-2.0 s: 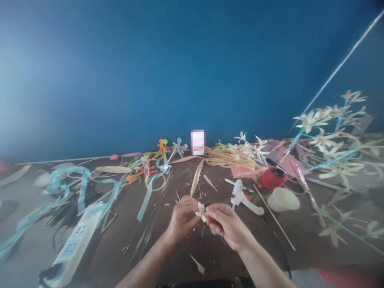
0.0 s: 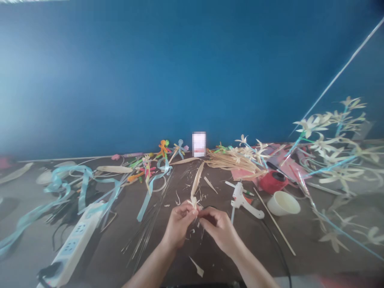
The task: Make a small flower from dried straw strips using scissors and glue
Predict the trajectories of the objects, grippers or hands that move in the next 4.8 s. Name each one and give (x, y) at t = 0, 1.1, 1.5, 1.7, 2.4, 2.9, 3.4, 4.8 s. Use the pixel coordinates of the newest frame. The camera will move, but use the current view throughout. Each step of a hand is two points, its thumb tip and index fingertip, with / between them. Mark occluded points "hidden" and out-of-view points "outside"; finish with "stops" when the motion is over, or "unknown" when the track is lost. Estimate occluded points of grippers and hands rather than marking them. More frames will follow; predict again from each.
small straw flower: (193, 205) (159, 195) (164, 194) (168, 199) (180, 196) (198, 179) stops
black-handled scissors: hidden (202, 212) (205, 210) (206, 211) (207, 214) (207, 213) (208, 210) (214, 201)
left hand: (197, 210)/(196, 214) (165, 203)/(165, 203) (168, 203)/(168, 203) (173, 208)/(171, 210) (183, 201)/(180, 201) (151, 179)/(152, 181) (147, 180)/(146, 180) (194, 253)/(203, 236)
right hand: (202, 217)/(199, 218) (214, 218)/(207, 215) (216, 217)/(212, 214) (217, 220)/(214, 217) (214, 223)/(215, 221) (215, 222)/(216, 221) (215, 218)/(216, 220) (208, 219)/(202, 200)

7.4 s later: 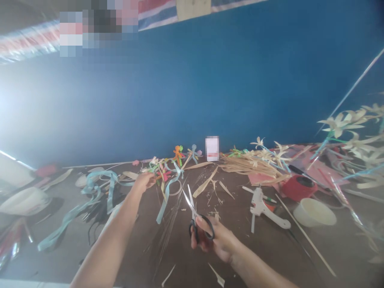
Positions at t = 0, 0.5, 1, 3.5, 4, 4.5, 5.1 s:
black-handled scissors: (194, 214) (170, 202) (167, 194) (175, 190) stops
wire sprig with small straw flowers: (160, 163) (157, 160) (161, 160) (159, 180) stops
right hand: (198, 215)/(193, 231) (174, 200)/(168, 221) (173, 187)/(165, 206) (177, 187)/(174, 199) (175, 187)/(173, 199) (177, 186)/(174, 197) (176, 186)/(176, 197)

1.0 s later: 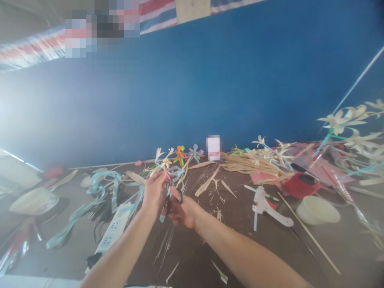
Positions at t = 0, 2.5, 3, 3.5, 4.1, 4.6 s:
black-handled scissors: (170, 192) (178, 188) (178, 188) (178, 188) (180, 187) (189, 187)
wire sprig with small straw flowers: (163, 159) (162, 178) (162, 178) (162, 177) (164, 179) (148, 168)
left hand: (167, 172)/(167, 173) (173, 181)/(175, 181) unknown
right hand: (175, 186)/(168, 204) (179, 185)/(176, 198) (178, 186)/(176, 197) (180, 185)/(176, 195) (179, 184)/(179, 196) (186, 189)/(189, 196)

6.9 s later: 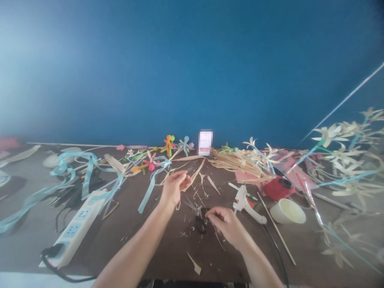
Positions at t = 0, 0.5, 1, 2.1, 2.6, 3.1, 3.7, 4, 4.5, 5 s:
small straw flower: (202, 178) (202, 178) (202, 179) (206, 172) (203, 172) (202, 170) (201, 171) (200, 171) (191, 166) (186, 166)
thin wire stem: (204, 208) (193, 200) (196, 219) (198, 208) hidden hidden (199, 205) (197, 205) hidden hidden
left hand: (186, 176)/(185, 173) (175, 171)/(174, 169) (185, 180)/(185, 178) (206, 184)/(205, 181) (206, 183)/(205, 181) (205, 182)/(204, 180) (200, 178)/(201, 174) (200, 178)/(199, 175) (192, 170)/(192, 168) (189, 171)/(189, 170)
right hand: (209, 214)/(207, 220) (204, 221)/(203, 224) (205, 182)/(206, 183) (207, 174)/(207, 179) (205, 174)/(206, 178) (205, 174)/(204, 178) (203, 177)/(203, 179) (203, 176)/(204, 181) (209, 170)/(207, 175) (204, 183)/(200, 182)

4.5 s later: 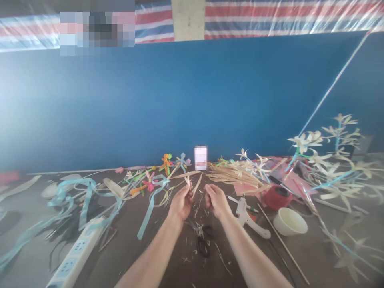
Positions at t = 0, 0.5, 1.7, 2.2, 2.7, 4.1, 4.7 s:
small straw flower: (188, 182) (184, 183) (189, 184) (190, 187) (192, 188) (199, 204) (194, 223)
left hand: (190, 186)/(191, 184) (187, 188)/(187, 187) (192, 190)/(192, 189) (194, 194)/(193, 192) (195, 195)/(196, 195) (200, 212)/(201, 213) (196, 224)/(205, 222)
right hand: (206, 184)/(205, 190) (202, 198)/(199, 198) (203, 198)/(200, 199) (202, 200)/(201, 204) (201, 201)/(200, 204) (203, 214)/(201, 219) (203, 226)/(200, 224)

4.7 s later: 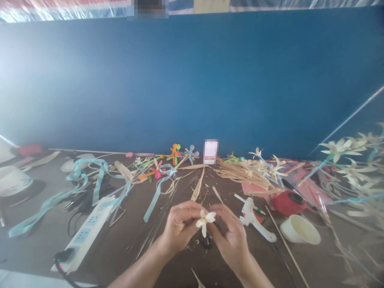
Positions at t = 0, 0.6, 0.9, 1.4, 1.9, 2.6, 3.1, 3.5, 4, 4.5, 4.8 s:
small straw flower: (205, 221) (212, 219) (212, 216) (172, 224) (114, 220) (170, 180) hidden hidden hidden hidden hidden
short light blue ribbon: (158, 190) (158, 190) (158, 190) (158, 190) (157, 189) (186, 170) (193, 175) (189, 175) (189, 176) (179, 185) (176, 186)
left hand: (205, 219)/(214, 220) (211, 218)/(216, 219) (209, 217)/(215, 213) (177, 221)/(181, 223) (124, 223)/(125, 222) (177, 187)/(177, 187) (162, 175)/(162, 170) (143, 169)/(144, 167) (141, 173)/(143, 170) (143, 173)/(146, 171) (143, 177)/(145, 173)
right hand: (211, 222)/(208, 220) (219, 219)/(218, 223) (217, 218)/(218, 222) (201, 217)/(198, 219) (170, 171)/(174, 169) (195, 168)/(193, 165) (248, 169)/(241, 164) (241, 173)/(245, 171) (243, 177)/(245, 171) (230, 182)/(228, 181) (215, 194)/(211, 190)

